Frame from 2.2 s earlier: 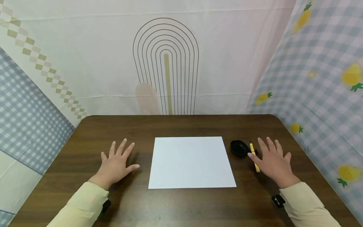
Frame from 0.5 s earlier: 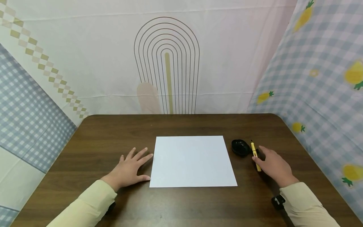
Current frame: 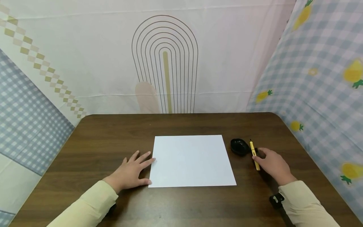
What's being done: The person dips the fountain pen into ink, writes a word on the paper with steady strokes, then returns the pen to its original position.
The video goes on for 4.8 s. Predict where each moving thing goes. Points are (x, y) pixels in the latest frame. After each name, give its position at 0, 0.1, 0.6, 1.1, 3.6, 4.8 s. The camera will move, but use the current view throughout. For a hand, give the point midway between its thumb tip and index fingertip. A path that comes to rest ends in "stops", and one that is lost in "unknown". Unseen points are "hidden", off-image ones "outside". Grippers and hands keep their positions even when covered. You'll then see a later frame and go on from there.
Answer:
yellow fountain pen: (255, 154) (255, 154) (255, 154) (254, 154) (250, 150) (248, 151)

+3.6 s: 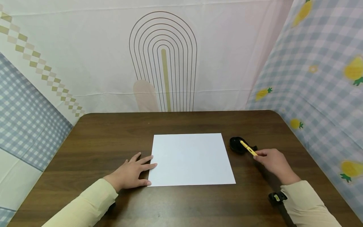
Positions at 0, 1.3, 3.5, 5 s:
yellow fountain pen: (250, 149) (248, 149) (248, 143) (241, 138)
right hand: (256, 156) (256, 154) (251, 143) (242, 135)

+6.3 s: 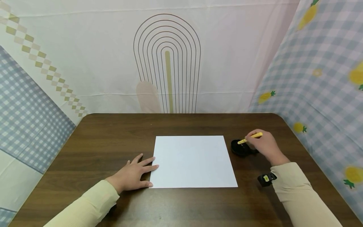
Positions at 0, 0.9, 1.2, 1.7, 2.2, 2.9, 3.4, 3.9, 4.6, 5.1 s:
yellow fountain pen: (250, 139) (240, 135) (234, 136) (225, 137) (216, 140) (205, 141) (197, 143) (193, 144) stops
right hand: (248, 138) (238, 133) (233, 134) (224, 136) (215, 137) (204, 140) (196, 141) (193, 143) stops

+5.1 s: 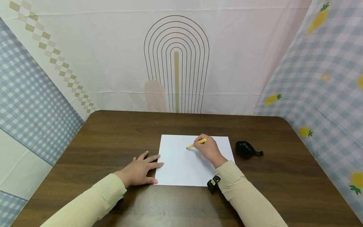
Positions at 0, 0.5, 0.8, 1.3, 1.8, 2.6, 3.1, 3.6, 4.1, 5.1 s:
yellow fountain pen: (196, 144) (199, 143) (202, 144) (205, 143) (208, 144) (213, 144) (218, 144) (222, 144) (224, 144) (221, 140)
right hand: (197, 144) (199, 144) (202, 143) (205, 143) (208, 143) (214, 143) (218, 143) (222, 143) (224, 143) (221, 138)

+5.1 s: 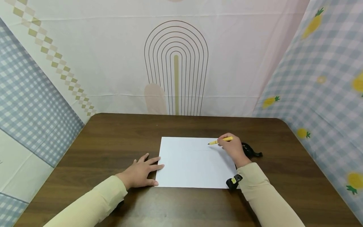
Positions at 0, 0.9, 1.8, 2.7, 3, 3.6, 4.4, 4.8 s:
yellow fountain pen: (220, 141) (215, 138) (210, 139) (210, 139) (210, 140) (211, 142) (210, 146) (210, 147)
right hand: (220, 139) (214, 137) (210, 137) (211, 138) (210, 138) (210, 141) (211, 144) (210, 146)

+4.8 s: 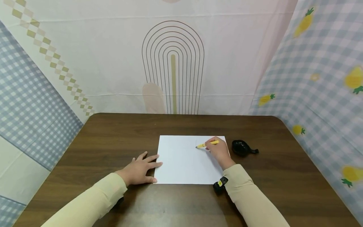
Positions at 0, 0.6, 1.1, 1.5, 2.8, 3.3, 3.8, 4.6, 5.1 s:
yellow fountain pen: (207, 144) (207, 147) (206, 150) (206, 152) (204, 158) (203, 161) (202, 161) (209, 153) (208, 147)
right hand: (208, 143) (207, 146) (207, 149) (206, 150) (204, 158) (203, 161) (203, 160) (209, 151) (209, 146)

